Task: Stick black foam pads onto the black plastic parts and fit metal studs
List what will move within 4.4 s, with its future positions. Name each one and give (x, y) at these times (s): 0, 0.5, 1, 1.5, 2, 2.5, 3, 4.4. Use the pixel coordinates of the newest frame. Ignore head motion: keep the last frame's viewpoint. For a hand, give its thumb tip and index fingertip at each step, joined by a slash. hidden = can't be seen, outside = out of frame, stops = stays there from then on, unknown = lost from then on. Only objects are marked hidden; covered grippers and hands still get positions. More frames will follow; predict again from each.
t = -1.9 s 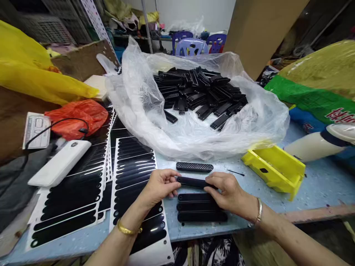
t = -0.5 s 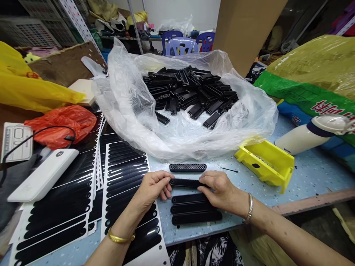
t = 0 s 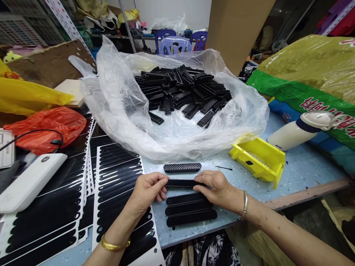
black plastic part with pad: (183, 184) (183, 183) (183, 183) (186, 183) (186, 182) (190, 181) (201, 180) (200, 181)
thin black pick tool: (224, 168) (224, 168) (224, 168) (224, 168) (224, 168) (223, 166) (220, 170) (208, 181)
left hand: (171, 178)/(170, 180) (171, 178)/(169, 181) (172, 178)/(170, 181) (173, 178)/(170, 181) (173, 178)/(170, 182) (179, 186)/(182, 179) (199, 183)/(204, 176) (199, 182)/(203, 183)
right hand: (194, 186)/(193, 185) (195, 187)/(192, 183) (197, 187)/(193, 182) (212, 179)/(211, 177) (196, 189)/(199, 174) (223, 168)/(222, 169) (223, 171)/(220, 173) (210, 179)/(207, 185)

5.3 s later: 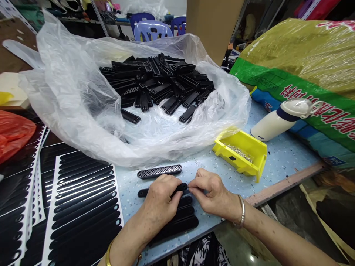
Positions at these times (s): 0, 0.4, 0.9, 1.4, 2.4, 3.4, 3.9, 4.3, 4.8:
black plastic part with pad: (180, 188) (179, 188) (144, 193) (144, 193) (177, 187) stops
thin black pick tool: (189, 188) hidden hidden hidden (190, 181) (206, 174) (213, 171) stops
left hand: (180, 188)/(184, 188) (179, 189)/(184, 188) (179, 189)/(184, 190) (178, 190)/(186, 187) (177, 189)/(184, 186) (168, 187)/(173, 190) stops
right hand: (191, 186)/(188, 192) (193, 187)/(195, 197) (188, 185)/(190, 191) (187, 187)/(189, 189) (189, 189)/(185, 183) (184, 185)/(186, 192) (187, 186)/(188, 192) stops

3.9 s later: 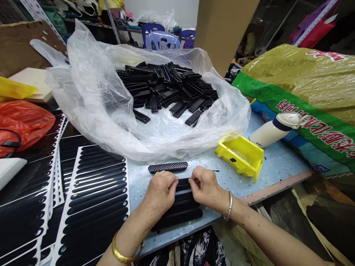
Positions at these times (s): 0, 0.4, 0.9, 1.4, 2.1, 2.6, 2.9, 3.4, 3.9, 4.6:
black plastic part with pad: (182, 184) (182, 184) (182, 184) (183, 183) (183, 184) (183, 188) (175, 186) (169, 191) (171, 202) (171, 202)
left hand: (175, 180)/(180, 184) (176, 180)/(180, 185) (176, 180)/(179, 184) (176, 180)/(179, 184) (174, 179)/(179, 181) (184, 178)/(176, 179) (166, 181)/(157, 182) (155, 190)/(156, 191) (150, 196)/(156, 195) outside
right hand: (193, 180)/(194, 186) (192, 180)/(194, 185) (192, 179)/(194, 184) (190, 178)/(195, 182) (191, 177)/(193, 183) (191, 182)/(191, 187) (191, 182)/(191, 187) (181, 180)/(188, 190) (195, 182)/(196, 188) outside

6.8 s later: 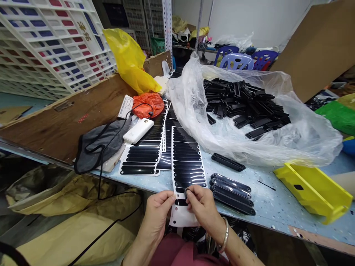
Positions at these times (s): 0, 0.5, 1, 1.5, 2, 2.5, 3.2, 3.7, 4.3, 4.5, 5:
black foam pad: (184, 191) (255, 172) (235, 174) (233, 158) (240, 157) (226, 164) stops
white sheet of black pads: (188, 170) (184, 172) (182, 159) stops
left hand: (179, 196)/(179, 200) (167, 194)/(163, 187) (227, 161)/(219, 168) (233, 148)/(227, 154) (215, 155)/(217, 149) (214, 161)/(215, 157) (216, 161)/(216, 158) stops
right hand: (185, 190)/(185, 200) (278, 178)/(271, 173) (274, 190)/(262, 183) (243, 163)/(238, 162) (247, 160)/(245, 161) (236, 167)/(233, 166) stops

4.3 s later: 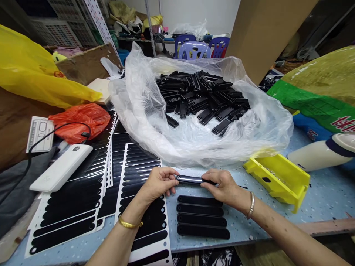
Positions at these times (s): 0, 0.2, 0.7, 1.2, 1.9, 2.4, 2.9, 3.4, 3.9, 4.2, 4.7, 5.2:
left hand: (182, 182)/(181, 176) (182, 182)/(181, 176) (182, 183)/(180, 176) (181, 182)/(181, 176) (183, 182)/(181, 176) (181, 175)/(181, 177) (182, 182)/(180, 176) (182, 181)/(181, 176) (182, 182)/(183, 176) (182, 176)/(183, 173) (185, 176)/(182, 179) (187, 176)/(183, 179)

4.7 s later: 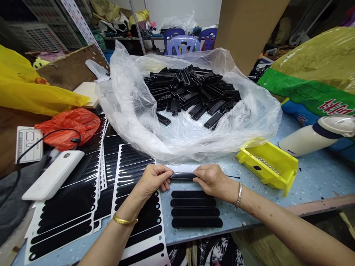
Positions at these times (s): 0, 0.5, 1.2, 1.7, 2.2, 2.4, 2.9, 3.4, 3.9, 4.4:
black lattice plastic part: (184, 177) (184, 176) (186, 177) (186, 177) (188, 177) (189, 176) (189, 177) (191, 178) (196, 177) (191, 178)
black foam pad: (184, 175) (184, 175) (186, 175) (186, 176) (188, 175) (189, 175) (189, 176) (191, 176) (196, 176) (191, 176)
left hand: (177, 173)/(174, 175) (179, 172)/(176, 175) (178, 174)/(176, 176) (177, 174)/(176, 175) (177, 173)/(175, 176) (177, 174)/(176, 175) (178, 175)/(177, 178) (176, 177)/(176, 180) (196, 171)/(186, 177) (183, 172)/(177, 173)
right hand: (195, 178)/(195, 181) (195, 178)/(197, 181) (195, 180)/(193, 178) (195, 181)/(191, 174) (195, 181)/(192, 174) (199, 181)/(196, 173) (191, 177)/(203, 175) (207, 168)/(203, 171) (202, 169)/(206, 178) (203, 170)/(207, 179)

